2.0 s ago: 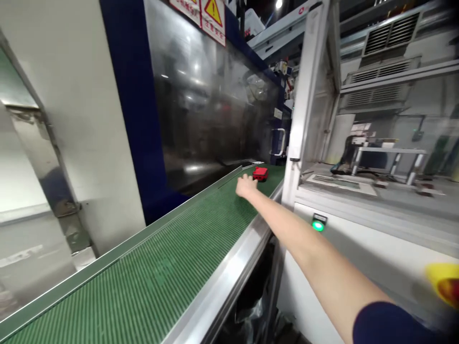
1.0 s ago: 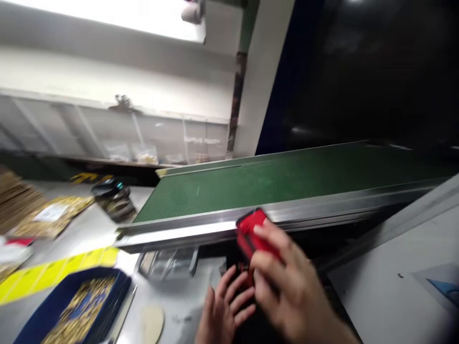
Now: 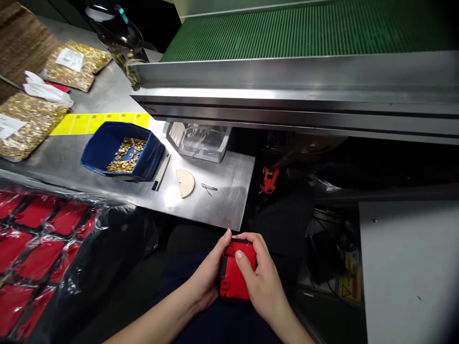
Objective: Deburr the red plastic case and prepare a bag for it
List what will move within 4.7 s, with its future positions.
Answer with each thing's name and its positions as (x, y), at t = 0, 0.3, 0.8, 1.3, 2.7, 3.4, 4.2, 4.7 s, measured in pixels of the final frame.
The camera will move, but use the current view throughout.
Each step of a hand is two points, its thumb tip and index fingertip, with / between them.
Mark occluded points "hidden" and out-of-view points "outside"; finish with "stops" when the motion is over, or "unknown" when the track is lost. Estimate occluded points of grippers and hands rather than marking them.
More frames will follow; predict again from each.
red plastic case with black trim: (237, 269) (239, 264) (245, 246) (238, 281) (237, 281) (237, 279) (205, 266) (202, 296)
metal nail clipper: (209, 188) (209, 188) (209, 188) (209, 188) (209, 188) (209, 188) (209, 188) (222, 208)
left hand: (230, 231)/(249, 248) (231, 228)/(251, 245) (241, 252)/(238, 220) (239, 263)/(255, 244) (240, 260)/(251, 248) (241, 260)/(253, 249) (186, 249)/(215, 231) (181, 282)/(212, 249)
right hand: (241, 252)/(238, 240) (236, 263)/(239, 235) (248, 253)/(250, 227) (258, 253)/(250, 241) (261, 228)/(258, 251) (256, 228)/(249, 247) (221, 198)/(220, 189) (221, 209)/(221, 210)

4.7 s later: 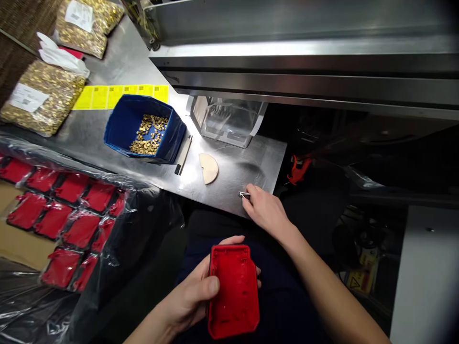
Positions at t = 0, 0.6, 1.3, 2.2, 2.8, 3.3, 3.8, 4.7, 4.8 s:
red plastic case with black trim: (234, 290) (237, 286) (251, 290) (244, 287) (249, 296) (248, 294) (248, 292) (239, 283) (237, 281)
metal nail clipper: (245, 195) (241, 259) (263, 203) (271, 215) (249, 257) (246, 253) (269, 222) (255, 192) (251, 188)
left hand: (218, 282)/(240, 240) (255, 306)/(253, 242) (248, 289)/(256, 244) (235, 270)/(251, 240) (248, 291)/(262, 243) (248, 288)/(261, 237) (247, 283)/(261, 243) (222, 276)/(256, 244) (218, 278)/(253, 242)
right hand: (247, 198)/(247, 198) (249, 269)/(242, 270) (262, 211)/(262, 204) (268, 223)/(268, 217) (256, 265)/(247, 254) (256, 261)/(249, 255) (268, 229)/(266, 221) (250, 195)/(254, 192) (246, 192)/(252, 188)

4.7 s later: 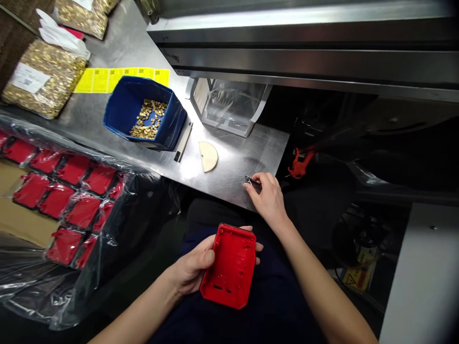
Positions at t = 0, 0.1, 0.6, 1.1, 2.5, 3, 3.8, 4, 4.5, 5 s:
red plastic case with black trim: (230, 266) (228, 263) (222, 258) (212, 249) (217, 231) (231, 229) (240, 233) (237, 244) (222, 241) (220, 225)
metal nail clipper: (252, 183) (249, 179) (247, 177) (235, 173) (250, 181) stops
cream half-round buffing pad: (209, 156) (209, 156) (209, 156) (209, 156) (235, 263) (275, 240) (282, 223) (275, 221) (249, 209) (259, 217)
left hand: (213, 257)/(250, 231) (208, 259)/(247, 229) (209, 302)/(237, 223) (198, 267)/(222, 212) (201, 208)/(225, 205) (210, 212)/(227, 203) (212, 231)/(231, 212) (207, 236)/(239, 212) (216, 209)/(240, 210) (206, 195)/(229, 195)
right hand: (247, 185)/(252, 182) (244, 182)/(250, 179) (239, 177)/(244, 168) (229, 173)/(226, 170) (242, 268)/(228, 254) (255, 242)/(257, 239) (271, 229)/(269, 226) (259, 232)/(259, 229) (232, 213)/(227, 215) (246, 222)/(245, 217)

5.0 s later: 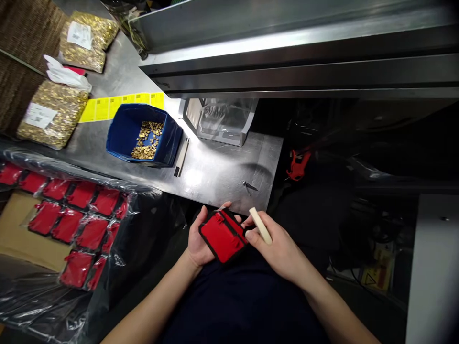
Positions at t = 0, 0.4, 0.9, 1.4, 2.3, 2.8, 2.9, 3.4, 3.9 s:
red plastic case with black trim: (223, 236) (234, 231) (227, 264) (234, 272) (246, 280) (238, 281) (236, 281) (228, 282) (232, 282)
cream half-round buffing pad: (260, 226) (270, 227) (275, 259) (254, 292) (248, 297) (246, 296) (246, 295) (244, 294) (251, 285)
left hand: (207, 207)/(230, 205) (208, 207)/(234, 201) (210, 220)/(239, 226) (225, 231)/(246, 235) (237, 235)/(252, 252) unknown
right hand: (248, 231)/(247, 226) (255, 229)/(251, 227) (266, 274)/(268, 265) (263, 300)/(265, 303) (265, 300)/(261, 306) unknown

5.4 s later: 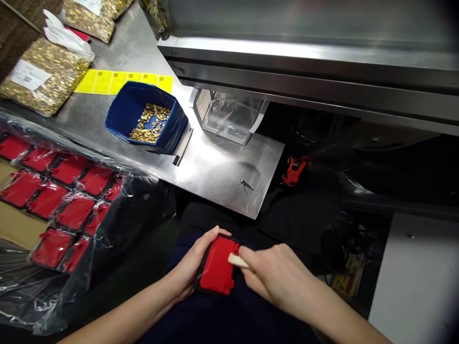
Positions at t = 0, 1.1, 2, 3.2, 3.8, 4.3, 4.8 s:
red plastic case with black trim: (219, 265) (221, 269) (225, 266) (220, 238) (213, 241) (194, 237) (178, 234)
cream half-round buffing pad: (239, 261) (238, 283) (231, 275) (236, 259) (224, 221) (214, 166) (214, 166)
orange air blow gun: (293, 171) (293, 171) (293, 171) (293, 171) (293, 171) (293, 171) (289, 183)
left hand: (220, 228)/(231, 238) (226, 228)/(237, 242) (230, 227)/(239, 244) (207, 212)/(222, 211) (206, 213)/(215, 211) unknown
right hand: (241, 273)/(244, 274) (248, 278)/(252, 281) (238, 272)/(242, 272) (238, 272)/(234, 271) (234, 227)/(234, 228) (282, 167)/(278, 164) (296, 181)/(285, 174)

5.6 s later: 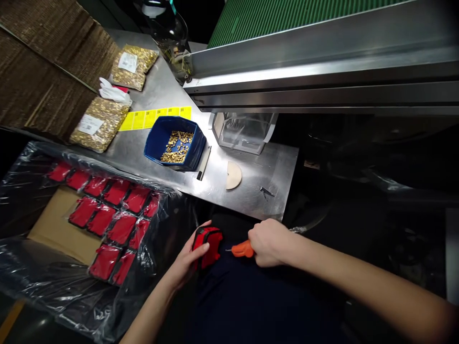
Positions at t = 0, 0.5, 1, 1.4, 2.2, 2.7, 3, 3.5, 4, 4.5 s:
red plastic case with black trim: (208, 247) (208, 239) (227, 241) (204, 238) (241, 232) (242, 230) (244, 228) (245, 220) (247, 216) (256, 219)
orange air blow gun: (244, 249) (250, 247) (262, 236) (271, 235) (309, 173) (312, 173) (322, 167) stops
left hand: (210, 240)/(210, 222) (206, 230)/(210, 229) (225, 259)/(228, 222) (206, 228)/(206, 215) (232, 215)/(246, 207) (235, 213)/(246, 206) (236, 214)/(243, 205) (237, 209)/(244, 201) (238, 217)/(232, 199) (233, 208)/(258, 210)
right hand: (259, 255)/(260, 249) (257, 256)/(266, 252) (270, 242)/(274, 237) (282, 243)/(283, 241) (307, 175)/(304, 166) (317, 171)/(305, 165) (315, 179)/(309, 178) (258, 224)/(249, 224) (260, 224)/(256, 211) (282, 223)/(266, 205)

